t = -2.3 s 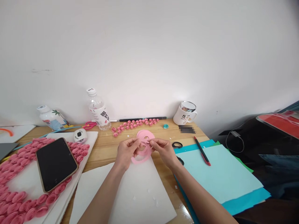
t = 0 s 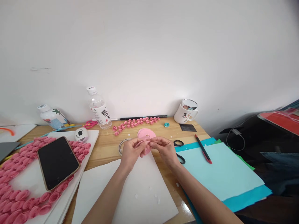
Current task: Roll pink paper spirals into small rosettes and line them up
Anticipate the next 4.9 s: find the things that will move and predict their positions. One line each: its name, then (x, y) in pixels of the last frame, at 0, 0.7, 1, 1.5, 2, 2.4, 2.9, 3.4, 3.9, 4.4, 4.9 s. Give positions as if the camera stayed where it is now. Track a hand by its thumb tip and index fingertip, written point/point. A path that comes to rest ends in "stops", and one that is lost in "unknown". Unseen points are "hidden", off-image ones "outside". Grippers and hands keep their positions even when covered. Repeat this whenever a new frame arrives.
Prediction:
left hand: (152, 141)/(152, 144) (152, 141)/(151, 144) (153, 141)/(152, 145) (151, 140)/(151, 143) (152, 140)/(152, 141) (152, 141)/(152, 143) (151, 140)/(151, 142) (148, 137)/(147, 137) (147, 136)/(146, 136) (148, 139)/(145, 133) (148, 141)/(144, 131)
right hand: (155, 143)/(154, 140) (155, 143)/(156, 138) (155, 143)/(156, 138) (155, 143)/(155, 137) (155, 142)/(157, 137) (155, 144)/(157, 137) (156, 141)/(155, 136) (159, 138)/(157, 135) (156, 141)/(157, 136) stops

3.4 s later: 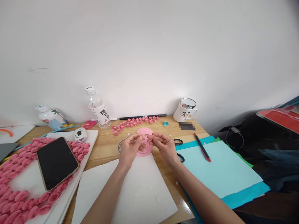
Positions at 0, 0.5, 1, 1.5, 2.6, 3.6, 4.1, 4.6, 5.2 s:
left hand: (147, 136)/(146, 136) (146, 136)/(146, 135) (147, 138)/(144, 133) (147, 140)/(143, 130) (154, 146)/(152, 137) (154, 150)/(156, 138) (151, 140)/(151, 142) (154, 142)/(153, 145) (149, 140)/(150, 141)
right hand: (157, 138)/(156, 134) (155, 140)/(157, 135) (155, 142)/(158, 142) (155, 142)/(157, 142) (156, 141)/(156, 142) (154, 145)/(155, 144) (155, 143)/(154, 138) (155, 142)/(157, 143) (156, 141)/(155, 138)

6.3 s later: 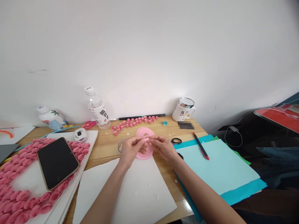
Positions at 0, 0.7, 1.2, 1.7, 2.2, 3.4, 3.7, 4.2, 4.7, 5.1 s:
left hand: (150, 139)/(151, 140) (150, 139)/(151, 140) (150, 138)/(151, 138) (149, 140)/(150, 139) (151, 140)/(151, 138) (151, 141)/(152, 140) (150, 140)/(152, 142) stops

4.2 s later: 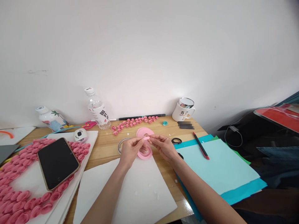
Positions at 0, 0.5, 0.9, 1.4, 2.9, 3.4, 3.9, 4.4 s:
left hand: (149, 139)/(151, 142) (152, 140)/(154, 145) (150, 139)/(152, 144) (150, 139)/(152, 146) (149, 140)/(151, 147) stops

